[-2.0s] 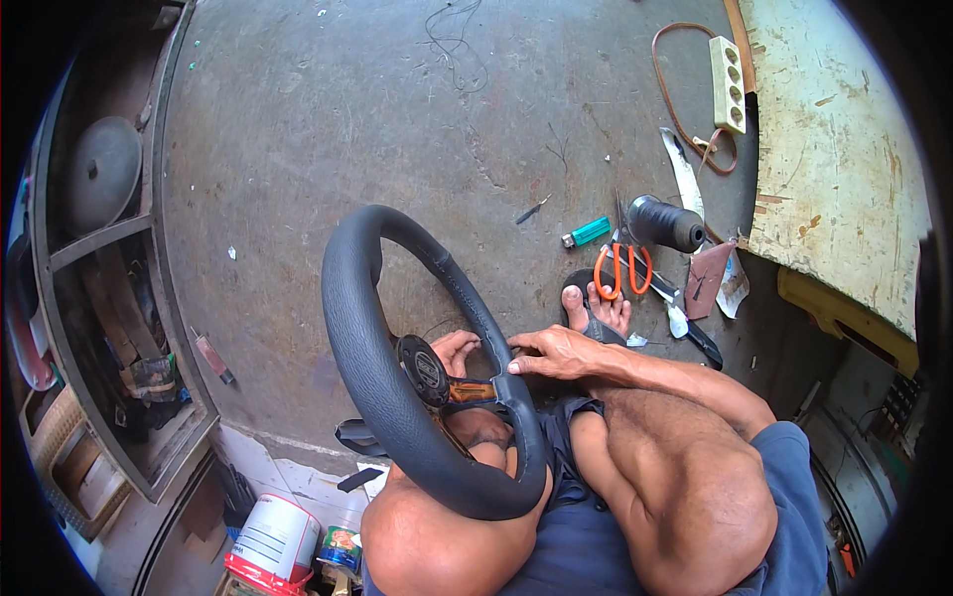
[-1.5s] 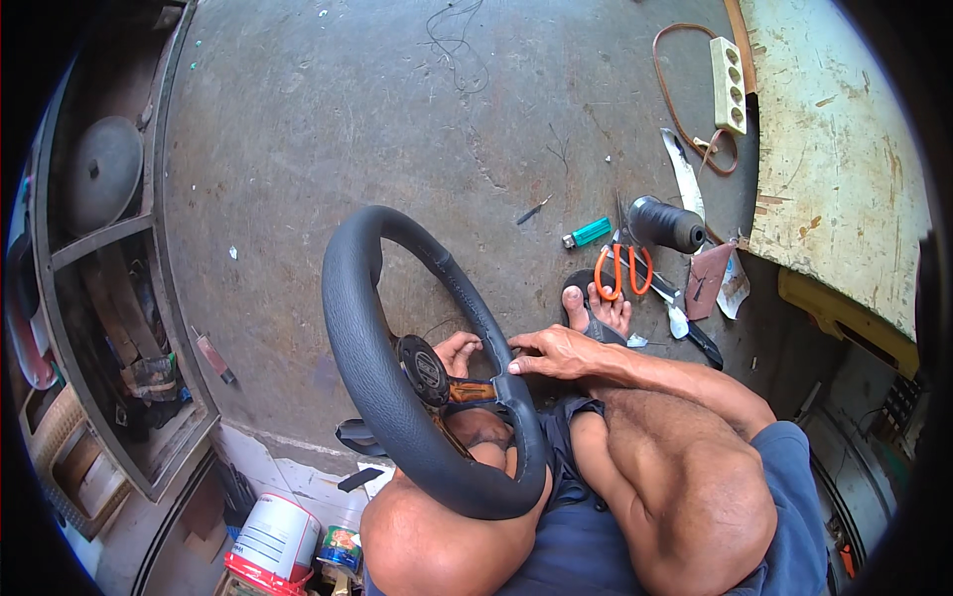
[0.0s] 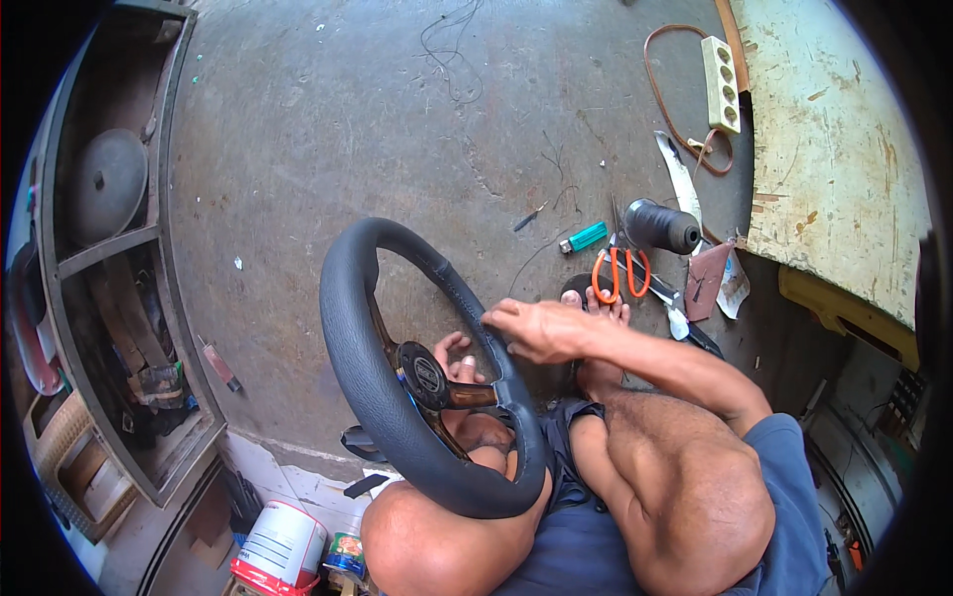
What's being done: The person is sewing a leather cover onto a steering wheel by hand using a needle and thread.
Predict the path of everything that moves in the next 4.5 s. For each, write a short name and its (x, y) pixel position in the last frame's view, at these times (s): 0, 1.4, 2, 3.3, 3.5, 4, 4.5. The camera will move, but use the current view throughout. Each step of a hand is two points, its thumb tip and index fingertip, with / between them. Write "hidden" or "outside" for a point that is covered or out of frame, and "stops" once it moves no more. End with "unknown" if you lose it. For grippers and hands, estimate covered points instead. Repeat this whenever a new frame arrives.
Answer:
black leather-covered steering wheel: (430, 371) (429, 370) (434, 366) (415, 369) (423, 365) (413, 353) (413, 362)
sewing needle with black thread: hidden (556, 218) hidden (559, 255) (499, 280) (466, 279) (436, 279)
left hand: (470, 355)/(456, 334) (470, 354)/(465, 342) (408, 371)/(410, 363) (302, 357)/(313, 264) (313, 368)/(330, 288) (336, 337)/(340, 321) (423, 298)/(429, 290)
right hand: (518, 348)/(492, 321) (601, 275)/(595, 269) (714, 232)/(710, 222) (595, 271)/(580, 245) (538, 302)/(522, 282) (497, 287)/(482, 274) (458, 291)/(455, 280)

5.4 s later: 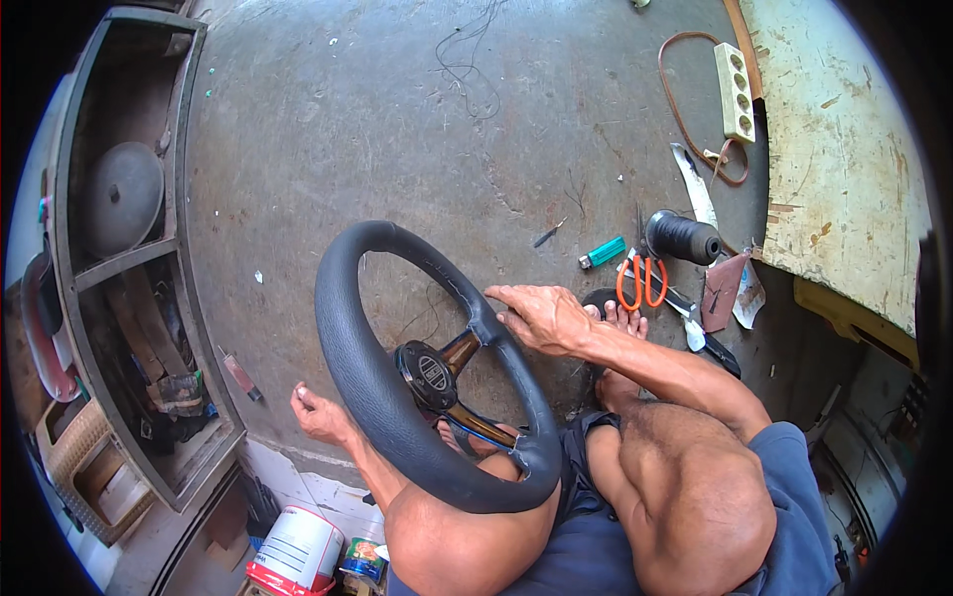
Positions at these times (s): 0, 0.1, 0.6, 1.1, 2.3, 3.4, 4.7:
left hand: (299, 390)/(298, 385) (308, 398)/(307, 393) (366, 427)/(364, 425) (435, 315)/(431, 299) (439, 296)/(438, 291) (442, 295)/(442, 294) (430, 305)/(437, 294)
right hand: (504, 318)/(492, 292) (501, 320)/(490, 294) (452, 294)/(473, 262) (490, 315)/(492, 293) (478, 344)/(486, 295) (481, 349)/(484, 299) (484, 351)/(486, 300)

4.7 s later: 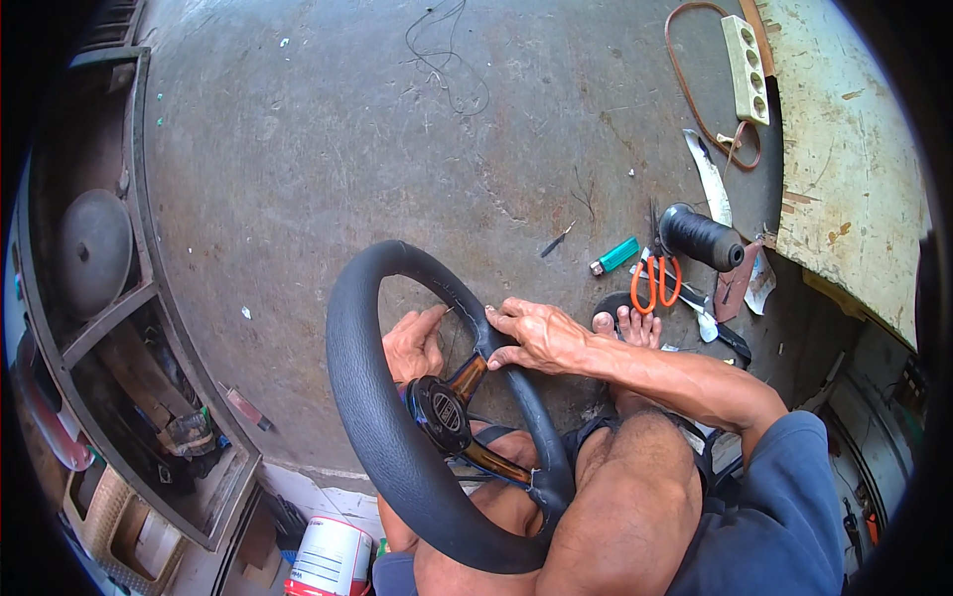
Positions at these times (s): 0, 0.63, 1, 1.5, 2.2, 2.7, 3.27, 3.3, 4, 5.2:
left hand: (431, 324)/(437, 312) (442, 318)/(445, 308) (448, 311)/(450, 305) (440, 316)/(439, 316) (441, 310)/(444, 305) (431, 315)/(445, 305) (436, 313)/(442, 305) (438, 313)/(441, 306) (435, 326)/(428, 303) (438, 313)/(432, 291)
right hand: (495, 367)/(490, 310) (496, 366)/(493, 311) (497, 366)/(495, 311) (496, 367)/(491, 312) (495, 366)/(493, 313) (497, 366)/(492, 310) (492, 366)/(489, 311) (493, 365)/(490, 310) (481, 309)/(479, 288) (598, 252)/(590, 247)

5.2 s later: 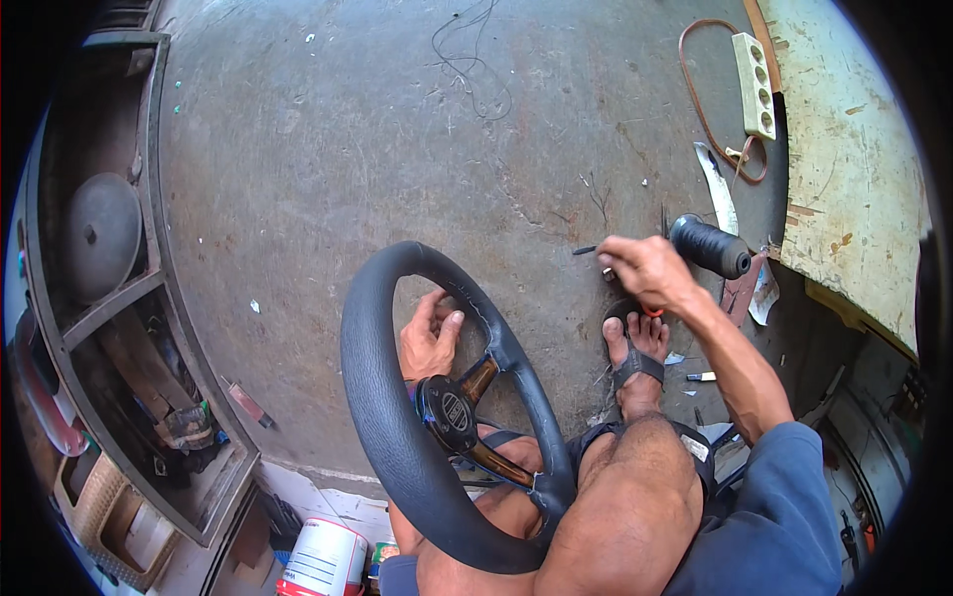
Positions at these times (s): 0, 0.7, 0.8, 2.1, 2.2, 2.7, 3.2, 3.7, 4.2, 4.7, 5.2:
sewing needle with black thread: hidden (580, 201) hidden hidden hidden hidden (508, 314) (503, 287) (487, 304) (490, 303) (481, 299)
left hand: (450, 314)/(445, 293) (459, 361)/(458, 364) (460, 351)/(462, 354) (409, 329)/(419, 320) (407, 336)/(417, 327) (405, 319)/(405, 309) (389, 328)/(389, 317) (468, 345)/(473, 335) (485, 346)/(486, 338) stops
right hand: (609, 259)/(602, 254) (583, 293)/(578, 262) (523, 340)/(511, 312) (610, 248)/(609, 244) (663, 206)/(666, 180) (426, 370)/(440, 365) (523, 321)/(519, 313) (532, 322)/(522, 307) (518, 318)/(508, 302) (522, 315)/(513, 304) (519, 295)/(492, 291)

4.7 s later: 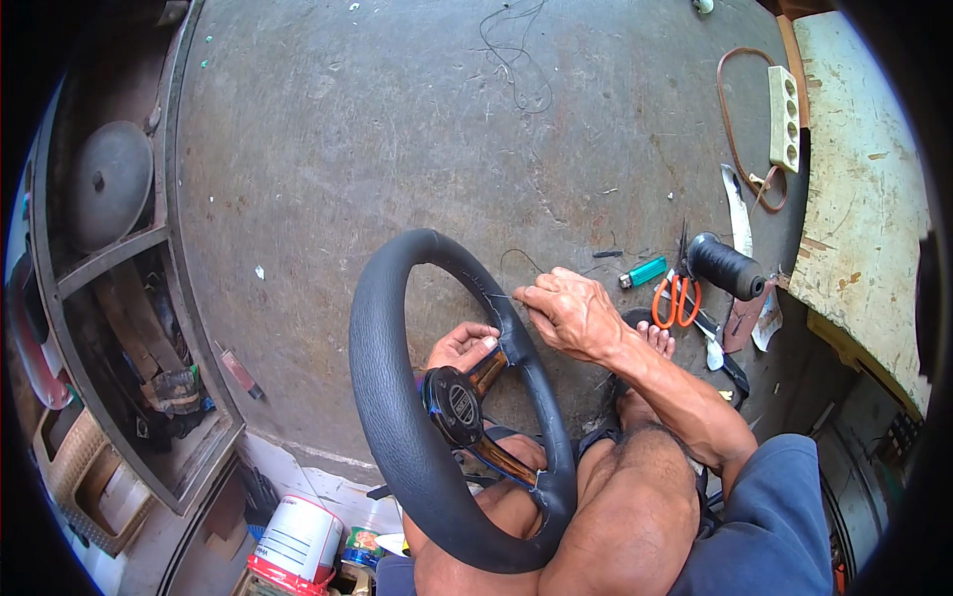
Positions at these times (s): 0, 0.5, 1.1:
right hand: (532, 311)/(525, 299) (531, 290)/(503, 284) (541, 282)/(498, 282)

